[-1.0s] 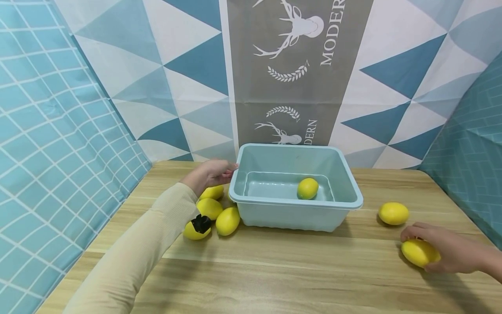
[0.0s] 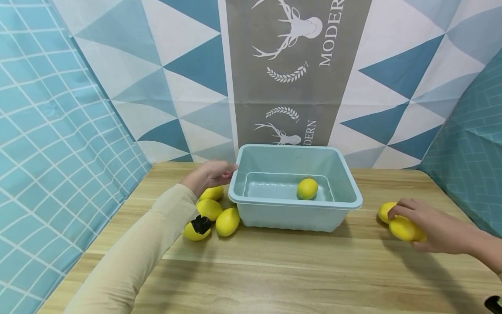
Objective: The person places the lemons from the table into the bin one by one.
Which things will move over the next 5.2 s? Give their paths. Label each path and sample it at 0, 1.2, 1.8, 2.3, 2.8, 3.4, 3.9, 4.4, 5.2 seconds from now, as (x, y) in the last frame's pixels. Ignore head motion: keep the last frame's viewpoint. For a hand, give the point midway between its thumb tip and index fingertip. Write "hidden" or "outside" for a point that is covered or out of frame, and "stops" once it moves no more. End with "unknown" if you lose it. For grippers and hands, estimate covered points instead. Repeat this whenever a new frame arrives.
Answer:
yellow lemon: (406, 229) (399, 207) (390, 194) (381, 183) (368, 174) (358, 167) (352, 166) (340, 161) (321, 158)
right hand: (400, 235) (393, 213) (386, 203) (377, 189) (365, 180) (354, 173) (347, 173) (336, 170) (316, 164)

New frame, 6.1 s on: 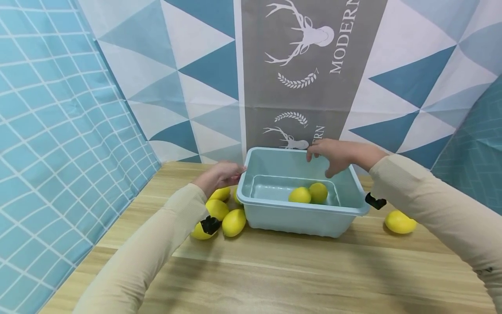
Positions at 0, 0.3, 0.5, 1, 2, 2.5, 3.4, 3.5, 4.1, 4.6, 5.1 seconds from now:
yellow lemon: (400, 222) (400, 222) (400, 222) (400, 222) (400, 222) (400, 223) (395, 223) (393, 223) (394, 218) (393, 211) (391, 203)
right hand: (315, 171) (328, 172) (338, 171) (361, 173) (396, 207) (395, 223) (389, 227) (387, 227) (386, 224) (388, 217) (387, 208)

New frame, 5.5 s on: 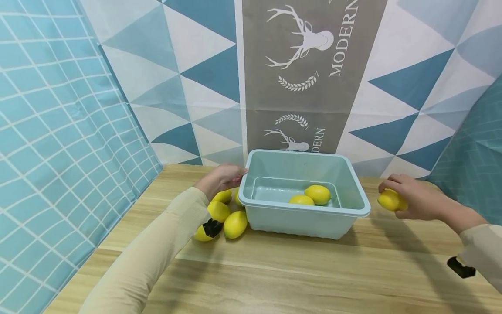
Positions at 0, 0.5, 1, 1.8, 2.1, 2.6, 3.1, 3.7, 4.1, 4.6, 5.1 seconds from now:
yellow lemon: (391, 201) (395, 194) (396, 189) (391, 180) (387, 177) (378, 173) (368, 172) (347, 171) (337, 170) (324, 171) (311, 183)
right hand: (387, 206) (391, 201) (392, 196) (387, 187) (383, 184) (374, 180) (362, 180) (343, 177) (332, 177) (320, 177) (307, 170)

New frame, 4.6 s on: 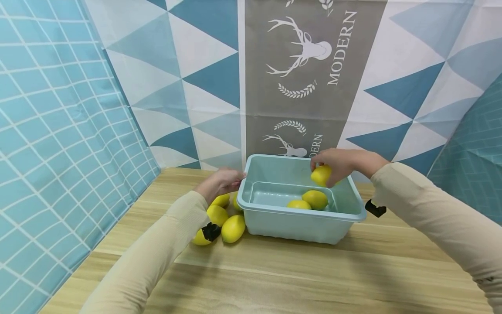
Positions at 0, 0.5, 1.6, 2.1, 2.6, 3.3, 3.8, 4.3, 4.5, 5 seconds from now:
yellow lemon: (322, 175) (309, 187) (285, 195) stops
left hand: (242, 177) (241, 177) (242, 176) (242, 176) (242, 177) (240, 175) (228, 179) (219, 201) (216, 211) (209, 228)
right hand: (318, 182) (305, 174) (349, 175) (349, 179) (350, 183) stops

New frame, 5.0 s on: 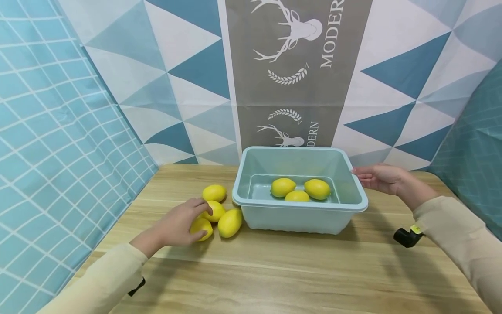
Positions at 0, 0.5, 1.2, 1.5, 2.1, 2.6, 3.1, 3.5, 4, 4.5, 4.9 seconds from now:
yellow lemon: (201, 229) (201, 230) (197, 239) (196, 240) (196, 243) (198, 243) (199, 237) (200, 232) (201, 225) (204, 214) (210, 200)
left hand: (202, 225) (201, 231) (196, 239) (195, 241) (194, 244) (198, 243) (197, 238) (198, 233) (197, 228) (200, 218) (205, 205)

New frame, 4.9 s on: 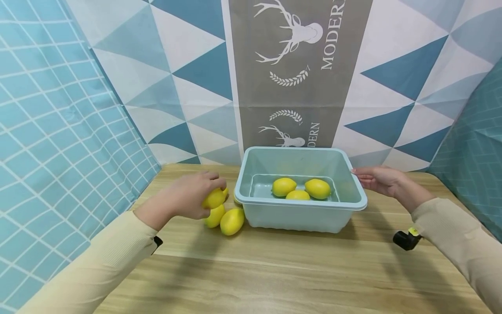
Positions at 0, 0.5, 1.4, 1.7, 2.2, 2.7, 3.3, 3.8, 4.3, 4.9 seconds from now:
yellow lemon: (213, 198) (218, 182) (243, 162) (251, 158) (269, 158) (284, 159) hidden hidden (276, 198) (276, 198)
left hand: (209, 202) (214, 187) (239, 168) (248, 163) (267, 162) (282, 163) (276, 158) (242, 155) (220, 178) (213, 202)

